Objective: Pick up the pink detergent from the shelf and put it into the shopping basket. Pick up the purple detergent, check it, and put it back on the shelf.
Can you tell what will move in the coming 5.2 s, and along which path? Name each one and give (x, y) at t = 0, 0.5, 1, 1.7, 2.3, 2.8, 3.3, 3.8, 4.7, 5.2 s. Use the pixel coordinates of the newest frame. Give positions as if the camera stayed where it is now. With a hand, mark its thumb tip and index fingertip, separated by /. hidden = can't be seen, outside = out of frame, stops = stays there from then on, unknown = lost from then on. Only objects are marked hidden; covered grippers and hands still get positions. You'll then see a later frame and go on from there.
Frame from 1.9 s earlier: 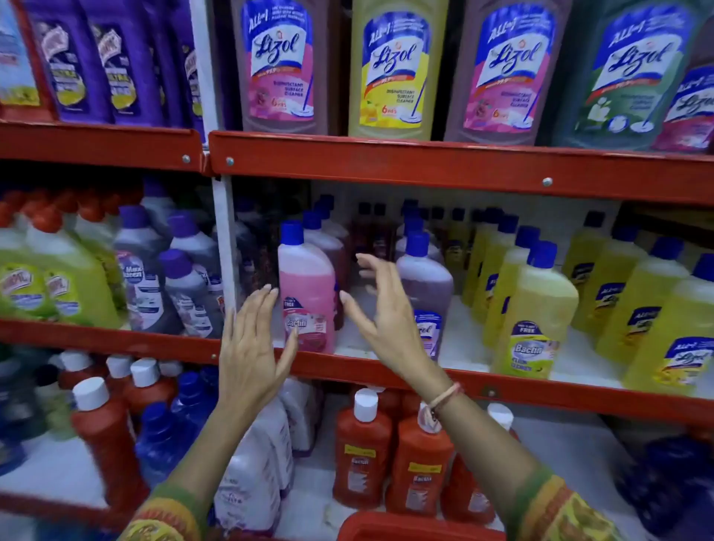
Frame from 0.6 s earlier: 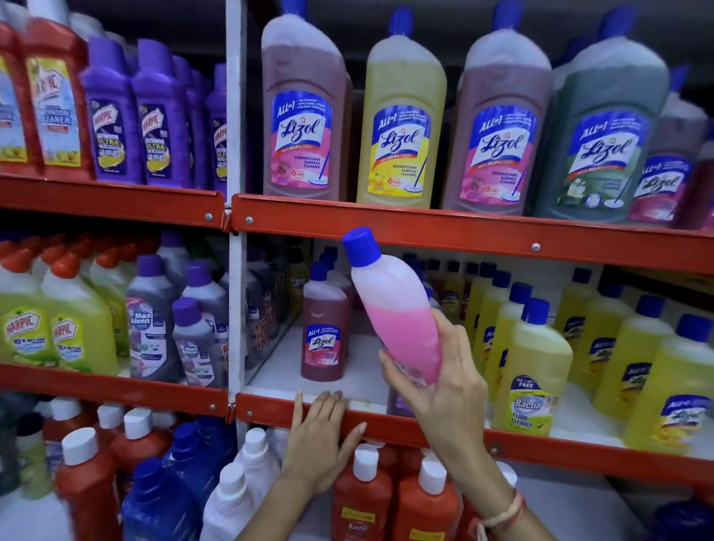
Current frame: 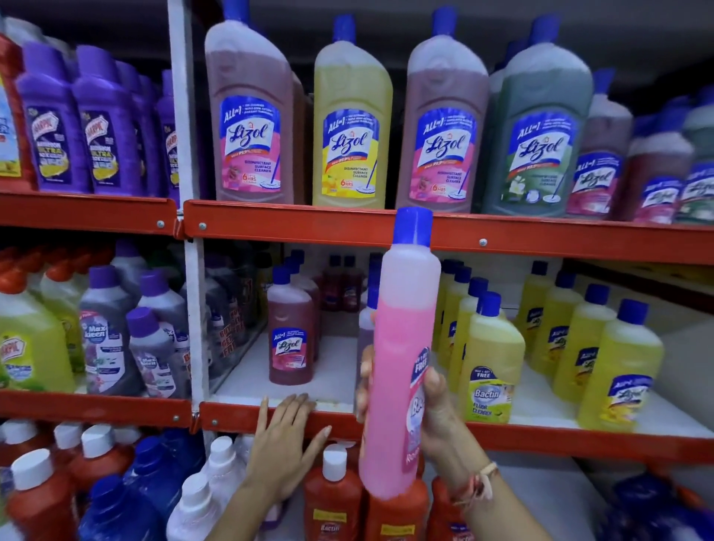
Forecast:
pink Bactin floor cleaner bottle: (399, 357) (414, 373) (426, 351) outside outside outside outside hidden hidden hidden
purple Lizol bottle: (367, 340) (367, 340) (367, 340) (367, 340) (367, 340) (367, 340) (367, 340) (367, 340) (407, 307) (421, 344)
left hand: (326, 425)/(312, 413) (332, 423)/(317, 390) (445, 327)/(429, 286) outside/(428, 497) outside outside outside (347, 422)/(344, 399) (338, 413)/(335, 401) (336, 410)/(335, 409)
right hand: (406, 373)/(352, 360) (414, 388)/(359, 368) (413, 405)/(404, 353) outside/(427, 528) outside outside outside (409, 391)/(432, 359) (389, 338)/(429, 322) (413, 363)/(413, 342)

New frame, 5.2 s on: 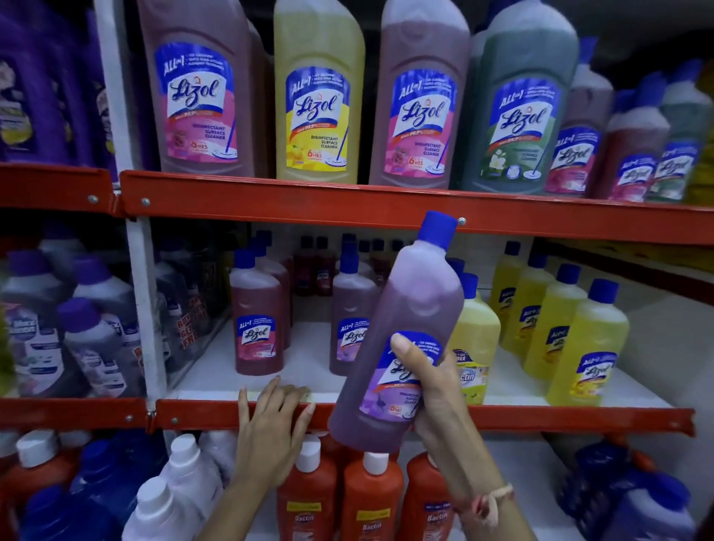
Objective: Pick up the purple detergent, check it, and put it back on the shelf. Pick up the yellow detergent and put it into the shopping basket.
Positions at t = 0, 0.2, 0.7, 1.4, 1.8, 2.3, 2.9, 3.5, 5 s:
purple Lizol bottle: (399, 340) (404, 352) (378, 323) (356, 340) stops
yellow Bactin floor cleaner bottle: (473, 340) (473, 340) (473, 340) (473, 340) (473, 340) (473, 340) (509, 316) (604, 318) (633, 340)
left hand: (308, 401)/(307, 399) (308, 402)/(307, 399) (310, 402)/(311, 389) (310, 406)/(310, 391) (325, 413)/(326, 394) (432, 411)/(426, 391) (435, 420)/(417, 395) (439, 428)/(416, 402) (448, 421)/(431, 388)
right hand: (389, 355)/(389, 329) (427, 365)/(377, 338) (357, 343)/(368, 320) (339, 359)/(354, 343) (373, 358)/(388, 330) (468, 343)/(495, 314) (470, 334)/(509, 311) (571, 350)/(556, 306) (596, 380)/(526, 331)

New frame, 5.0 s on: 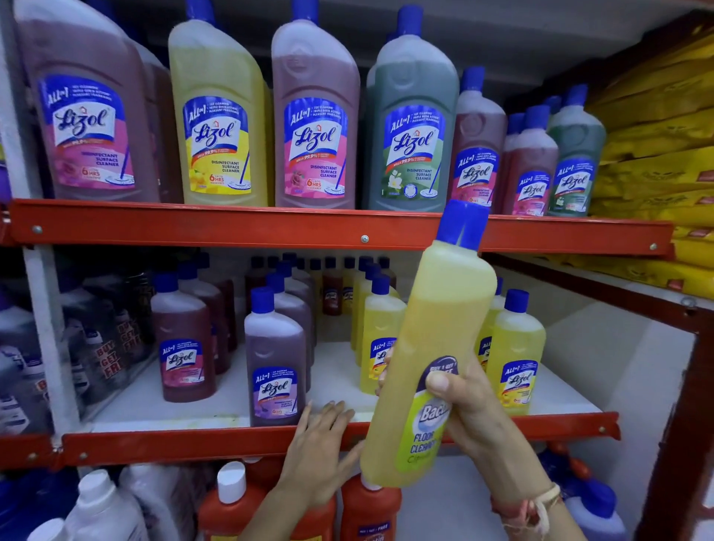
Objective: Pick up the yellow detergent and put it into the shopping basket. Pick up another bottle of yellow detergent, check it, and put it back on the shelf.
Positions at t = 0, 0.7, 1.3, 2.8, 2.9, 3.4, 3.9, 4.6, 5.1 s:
yellow Bactin floor cleaner bottle: (433, 351) (399, 477) outside outside outside hidden hidden hidden hidden
yellow Lizol bottle: (515, 355) (515, 355) (515, 355) (515, 355) (515, 355) (515, 355) (512, 355) (487, 341) (500, 341)
left hand: (365, 440)/(359, 406) (425, 478)/(413, 421) outside outside outside/(398, 521) (386, 425)/(378, 411) (384, 425)/(376, 422) (383, 431)/(375, 420) (382, 425)/(373, 424)
right hand: (426, 391)/(393, 345) (385, 518)/(389, 457) outside outside outside/(433, 510) (493, 377)/(547, 356) (486, 370)/(515, 353) (471, 355)/(525, 334) (478, 345)/(472, 325)

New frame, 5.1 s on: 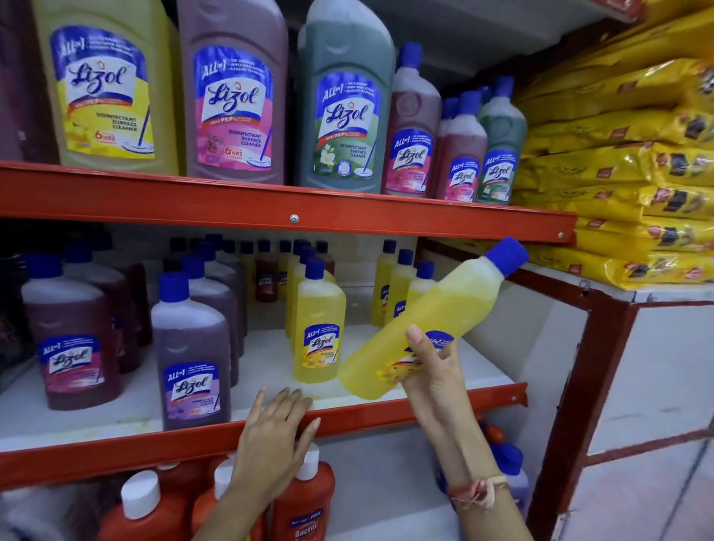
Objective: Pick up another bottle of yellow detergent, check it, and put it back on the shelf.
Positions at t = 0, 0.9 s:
yellow Lizol bottle: (430, 323) (453, 323)
right hand: (408, 329)/(404, 309) (430, 342)/(450, 313)

